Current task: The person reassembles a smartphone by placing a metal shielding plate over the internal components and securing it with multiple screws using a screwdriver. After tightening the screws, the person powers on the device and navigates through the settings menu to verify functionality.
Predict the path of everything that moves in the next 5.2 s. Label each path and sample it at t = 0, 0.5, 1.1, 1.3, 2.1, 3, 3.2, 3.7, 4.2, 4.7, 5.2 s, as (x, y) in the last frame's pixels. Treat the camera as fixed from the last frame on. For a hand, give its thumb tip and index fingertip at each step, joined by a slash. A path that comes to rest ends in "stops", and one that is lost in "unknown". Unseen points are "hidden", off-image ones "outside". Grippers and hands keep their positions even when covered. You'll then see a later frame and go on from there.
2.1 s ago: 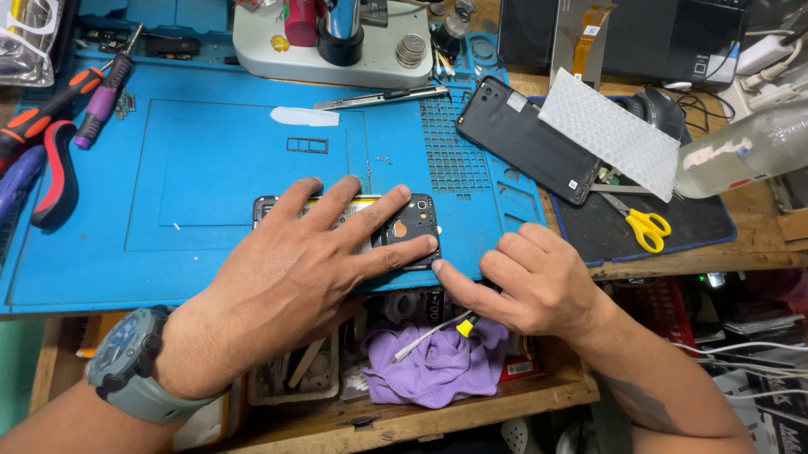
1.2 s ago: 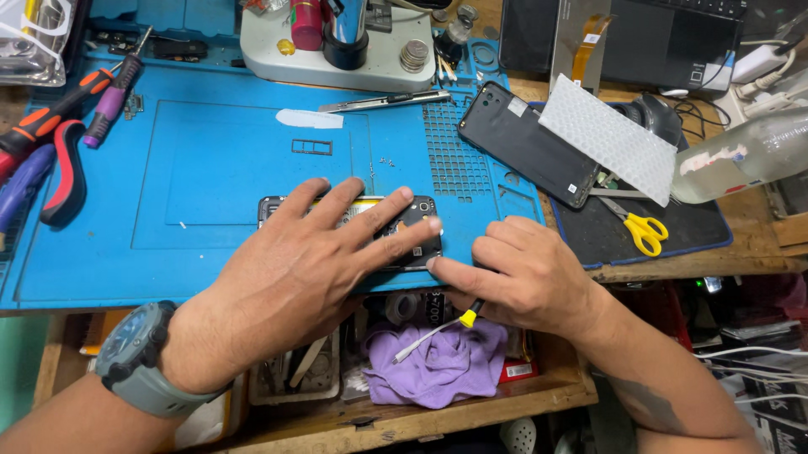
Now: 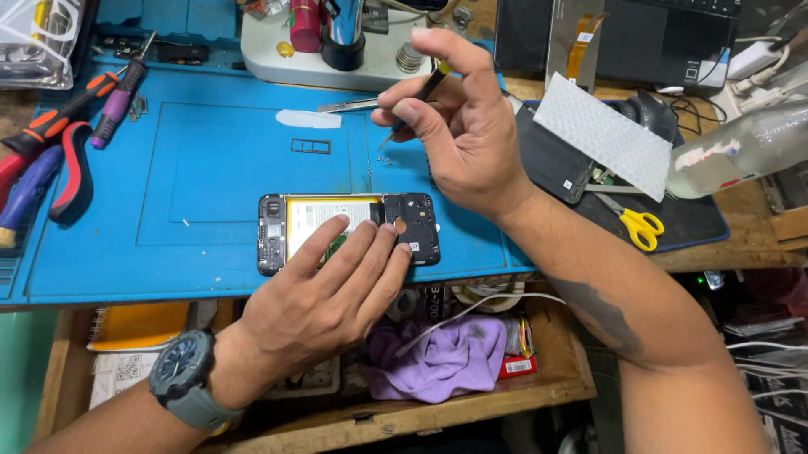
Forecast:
black precision screwdriver with yellow cap: (415, 103) (427, 115) (429, 111) (444, 125) (436, 185) (447, 135) (442, 125) (419, 129) (410, 122) (418, 117) (410, 112)
left hand: (375, 285)/(394, 244) (404, 291)/(419, 249) (423, 290)/(418, 239) (407, 259)/(378, 206) (381, 214)/(377, 212) (414, 252)/(390, 200) (411, 281)/(435, 225) (400, 271)/(424, 216) (390, 270)/(421, 216) (390, 264)/(421, 213) (387, 263)/(413, 210)
right hand: (406, 109)/(425, 49) (412, 129)/(425, 77) (414, 124)/(430, 74) (432, 138)/(458, 81) (435, 203)/(468, 161) (440, 146)/(456, 94) (438, 125)/(446, 77) (413, 129)/(417, 88) (394, 165)/(403, 91) (379, 133)/(403, 78) (382, 132)/(398, 77)

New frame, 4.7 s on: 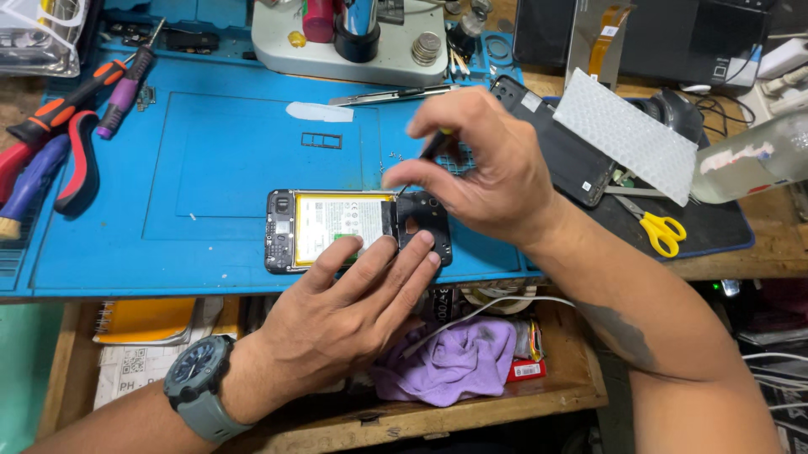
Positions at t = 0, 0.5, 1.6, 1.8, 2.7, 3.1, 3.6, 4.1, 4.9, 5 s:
black precision screwdriver with yellow cap: (428, 151) (420, 142) (412, 114) (393, 163) (366, 200) (358, 202) (378, 175) (378, 174) (387, 149) (379, 153)
left hand: (393, 305)/(428, 252) (389, 306)/(420, 249) (388, 274)/(375, 222) (343, 229)/(318, 188) (323, 210)/(311, 200) (329, 212)/(311, 200) (360, 273)/(320, 220) (363, 273)/(323, 224) (374, 305)/(384, 237) (377, 307)/(385, 238)
right hand: (384, 167)/(413, 108) (388, 162)/(407, 104) (387, 139)/(419, 85) (387, 187)/(437, 138) (353, 234)/(384, 192) (349, 237)/(377, 191) (376, 176)/(366, 148) (368, 185)/(363, 147) (354, 179)/(363, 123) (375, 203)/(371, 120)

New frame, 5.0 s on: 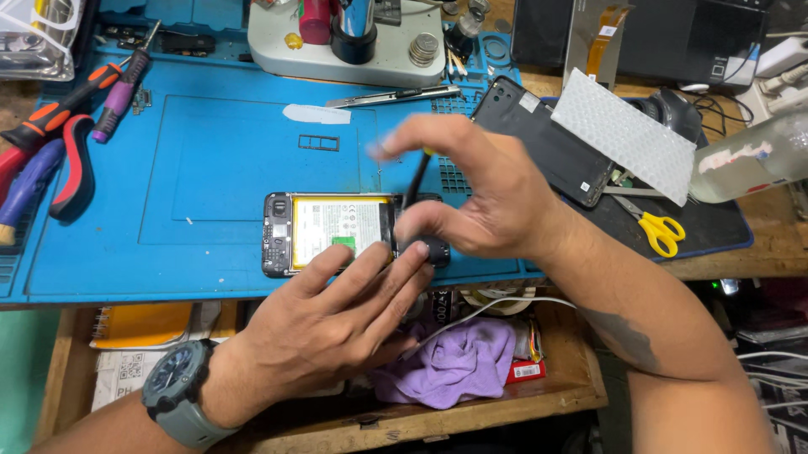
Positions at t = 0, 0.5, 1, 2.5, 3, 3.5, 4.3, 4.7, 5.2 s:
black precision screwdriver with yellow cap: (415, 182) (426, 179) (407, 202) (406, 206) (414, 217) (412, 226) (422, 222) (422, 221) (482, 235)
left hand: (408, 334)/(416, 264) (408, 335)/(416, 266) (411, 341)/(419, 270) (355, 242)/(340, 212) (354, 240)/(344, 235) (359, 241)/(351, 233) (367, 238)/(356, 232) (370, 239)/(359, 231) (355, 240)/(357, 223)
right hand: (409, 231)/(409, 150) (398, 214)/(415, 159) (397, 218)/(391, 188) (398, 229)/(437, 192) (400, 238)/(450, 201) (394, 249)/(445, 212) (402, 245)/(450, 207) (406, 244)/(452, 205) (469, 248)/(498, 197)

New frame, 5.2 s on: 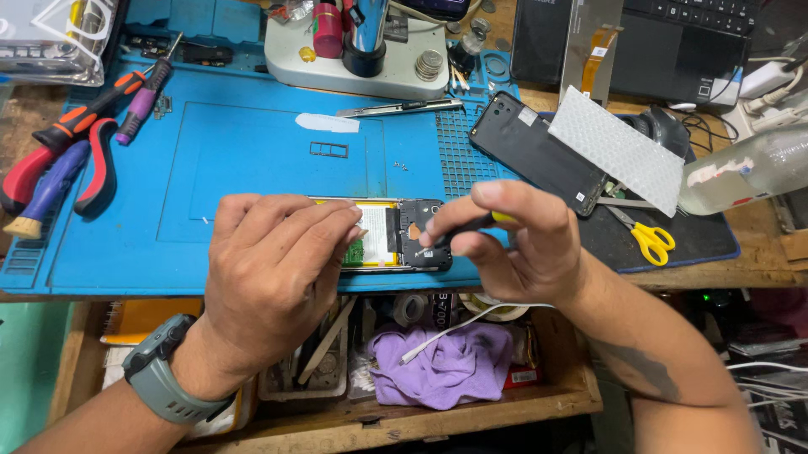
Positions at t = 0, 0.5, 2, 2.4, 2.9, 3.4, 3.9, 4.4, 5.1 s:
black precision screwdriver with yellow cap: (467, 227) (447, 249) (441, 248) (468, 284) (464, 286) (463, 293) (538, 239) (551, 259) (540, 258)
left hand: (351, 231)/(353, 215) (358, 241)/(355, 221) (386, 291)/(394, 273) (403, 287)/(395, 273) (407, 289)/(398, 277) (402, 285)/(394, 276) (425, 326)/(433, 266) (407, 309)/(471, 270) (400, 308)/(461, 269)
right hand: (456, 240)/(481, 191) (442, 258)/(462, 217) (440, 281)/(450, 238) (448, 306)/(501, 271) (440, 306)/(495, 275) (438, 314)/(487, 293) (550, 252)/(587, 200) (548, 258)/(569, 225) (529, 306)/(547, 233)

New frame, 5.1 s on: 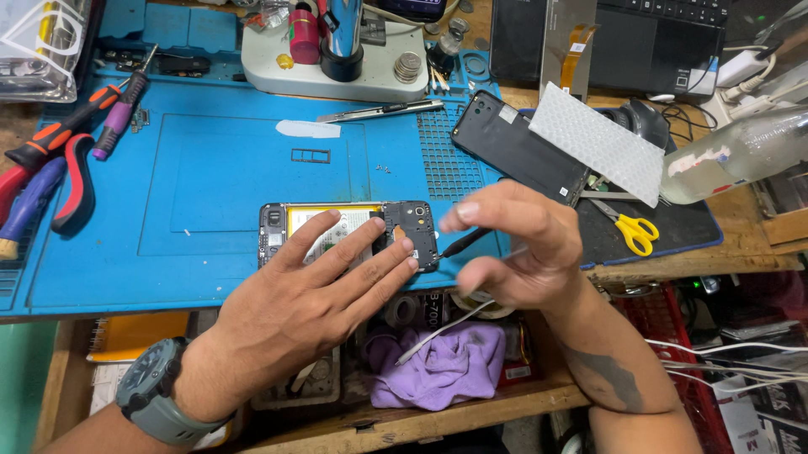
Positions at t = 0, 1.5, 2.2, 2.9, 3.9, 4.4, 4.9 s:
black precision screwdriver with yellow cap: (467, 240) (455, 184) (412, 145) (394, 210) (401, 223) (399, 228) (400, 231)
left hand: (358, 295)/(411, 256) (350, 310)/(404, 266) (357, 303)/(403, 262) (350, 248)/(339, 215) (347, 247)/(336, 245) (348, 250)/(332, 261) (348, 251)/(329, 265)
right hand: (461, 284)/(471, 216) (439, 212)/(456, 148) (397, 164)/(412, 119) (392, 227)/(426, 197) (390, 243)/(425, 210) (386, 245)/(423, 217) (388, 249)/(430, 219)

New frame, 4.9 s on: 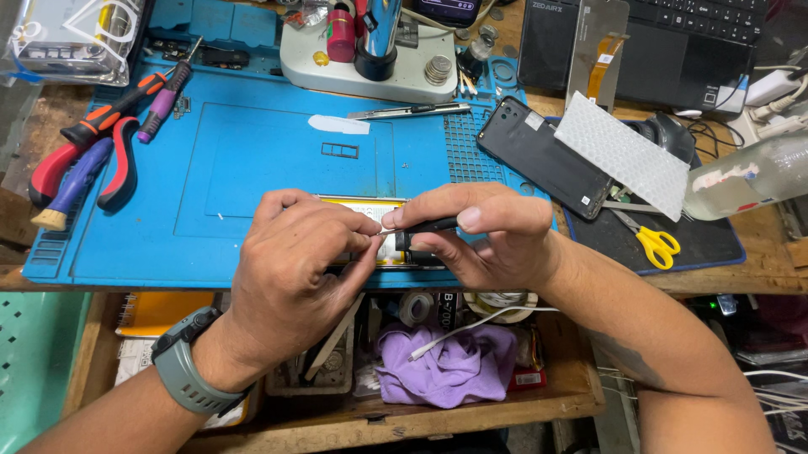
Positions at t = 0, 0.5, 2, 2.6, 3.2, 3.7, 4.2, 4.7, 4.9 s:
black precision screwdriver with yellow cap: (433, 224) (439, 220) (487, 227) hidden hidden hidden hidden hidden (727, 240)
left hand: (377, 242)/(359, 254) (375, 242)/(363, 247) (380, 231)/(374, 222) (421, 267)/(415, 259) (464, 309)/(464, 302) (493, 327)/(501, 323) (512, 328)/(523, 325) (481, 350)/(486, 347) (445, 320)/(437, 312)
right hand: (418, 243)/(468, 213) (425, 239)/(473, 207) (477, 276)/(504, 213) (534, 275)/(578, 220) (650, 352)/(780, 280) (738, 419)/outside (759, 418)/outside (670, 383)/(796, 266) (615, 289)/(803, 136)

